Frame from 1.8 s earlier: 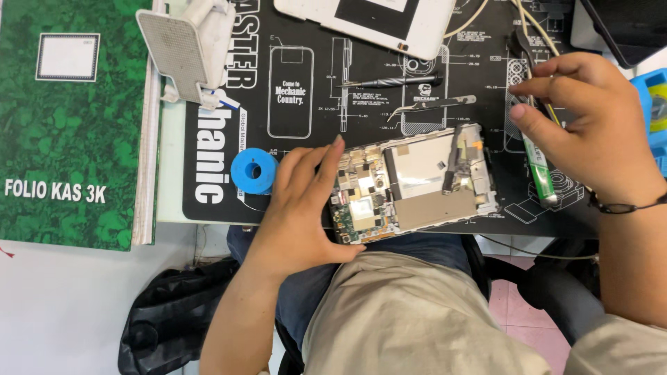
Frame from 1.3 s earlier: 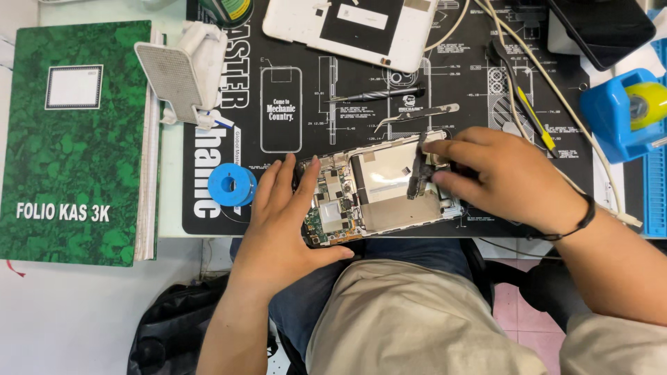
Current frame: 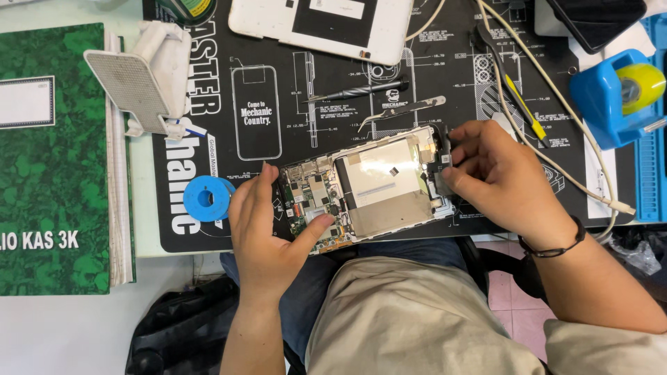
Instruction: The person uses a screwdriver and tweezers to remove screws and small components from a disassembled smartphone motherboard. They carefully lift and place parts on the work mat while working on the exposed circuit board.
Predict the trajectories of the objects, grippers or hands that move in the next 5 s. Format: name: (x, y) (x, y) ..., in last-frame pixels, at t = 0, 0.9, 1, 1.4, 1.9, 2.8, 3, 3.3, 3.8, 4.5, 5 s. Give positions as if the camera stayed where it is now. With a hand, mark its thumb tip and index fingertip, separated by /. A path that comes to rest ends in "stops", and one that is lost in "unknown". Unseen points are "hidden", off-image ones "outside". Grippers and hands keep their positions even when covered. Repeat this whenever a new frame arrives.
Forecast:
small black phone component with flex cable: (442, 156) (439, 171) (439, 171) (447, 167) (460, 161) (466, 163) (460, 163) (458, 164) (457, 166) (443, 178) (441, 179)
left hand: (329, 219)/(271, 168) (329, 218)/(273, 172) (329, 219)/(272, 173) (326, 217)/(274, 171) (324, 214)/(273, 171) (323, 215)/(275, 175) (324, 215)/(277, 177) (325, 214)/(277, 178) (324, 214)/(279, 179) (326, 213)/(282, 179) (326, 213)/(284, 181)
right hand: (451, 176)/(455, 141) (446, 174)/(450, 160) (449, 174)/(450, 160) (449, 170)/(454, 150) (446, 169)/(448, 142) (440, 179)/(445, 153) (437, 174)/(443, 153) (432, 166)/(444, 153) (435, 178)/(433, 161) (425, 190)/(438, 164) (428, 190)/(422, 162)

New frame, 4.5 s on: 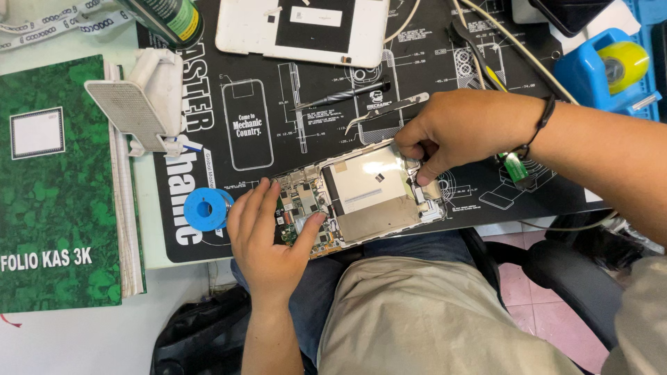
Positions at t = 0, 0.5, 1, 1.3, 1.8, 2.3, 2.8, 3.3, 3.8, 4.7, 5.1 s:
right hand: (417, 186)/(427, 160) (418, 187)/(411, 159) (429, 189)/(436, 154) (427, 184)/(433, 156) (431, 193)/(433, 159) (433, 191)/(431, 155) (429, 190)/(422, 155) (429, 185)/(421, 149) (431, 187)/(420, 169) (429, 190)/(418, 169) (359, 105)/(345, 87)

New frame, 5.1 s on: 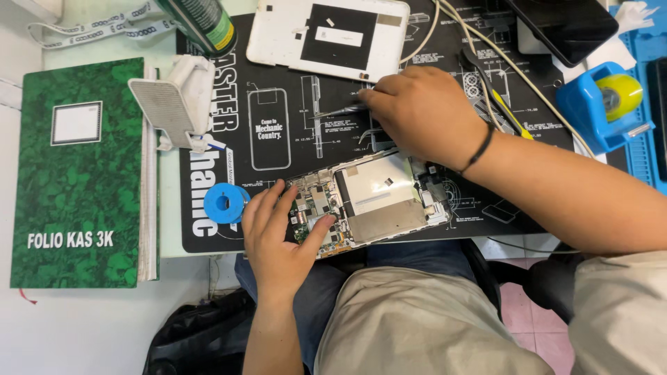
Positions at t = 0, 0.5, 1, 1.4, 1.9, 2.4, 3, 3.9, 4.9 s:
dark precision screwdriver: (360, 106) (390, 140) (408, 169) (411, 172) (411, 174) (420, 168) (422, 167) (429, 168) hidden
opened smartphone with exposed motherboard: (367, 202) (367, 201) (377, 193) stops
left hand: (329, 219)/(294, 190) (316, 213)/(294, 191) (370, 189)/(366, 172) (372, 186)/(374, 176) (371, 186)/(368, 176) (371, 177)/(368, 168) (368, 177)/(368, 170) (387, 188)/(377, 154) (442, 248)/(442, 191)
right hand: (377, 115)/(366, 98) (412, 149)/(405, 133) (426, 177)/(419, 159) (429, 179)/(419, 160) (429, 183)/(421, 162) (440, 176)/(432, 156) (443, 174)/(433, 155) (453, 177)/(443, 159) (504, 209)/(502, 193)

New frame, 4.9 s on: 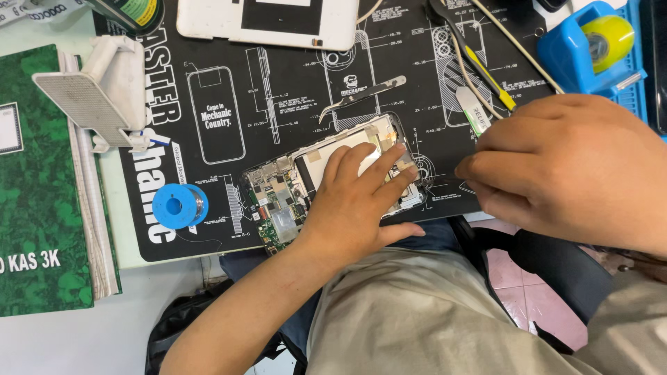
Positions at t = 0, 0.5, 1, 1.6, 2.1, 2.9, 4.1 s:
left hand: (418, 235)/(414, 172) (418, 233)/(412, 174) (419, 233)/(410, 177) (419, 231)/(413, 172) (421, 230)/(414, 171) (421, 228)/(415, 171) (317, 250)/(290, 225)
right hand: (482, 191)/(478, 172) (477, 198)/(451, 175) (468, 191)/(433, 164) (462, 188)/(462, 164) (464, 189)/(470, 167) (461, 191)/(468, 170) (370, 59)/(367, 32)

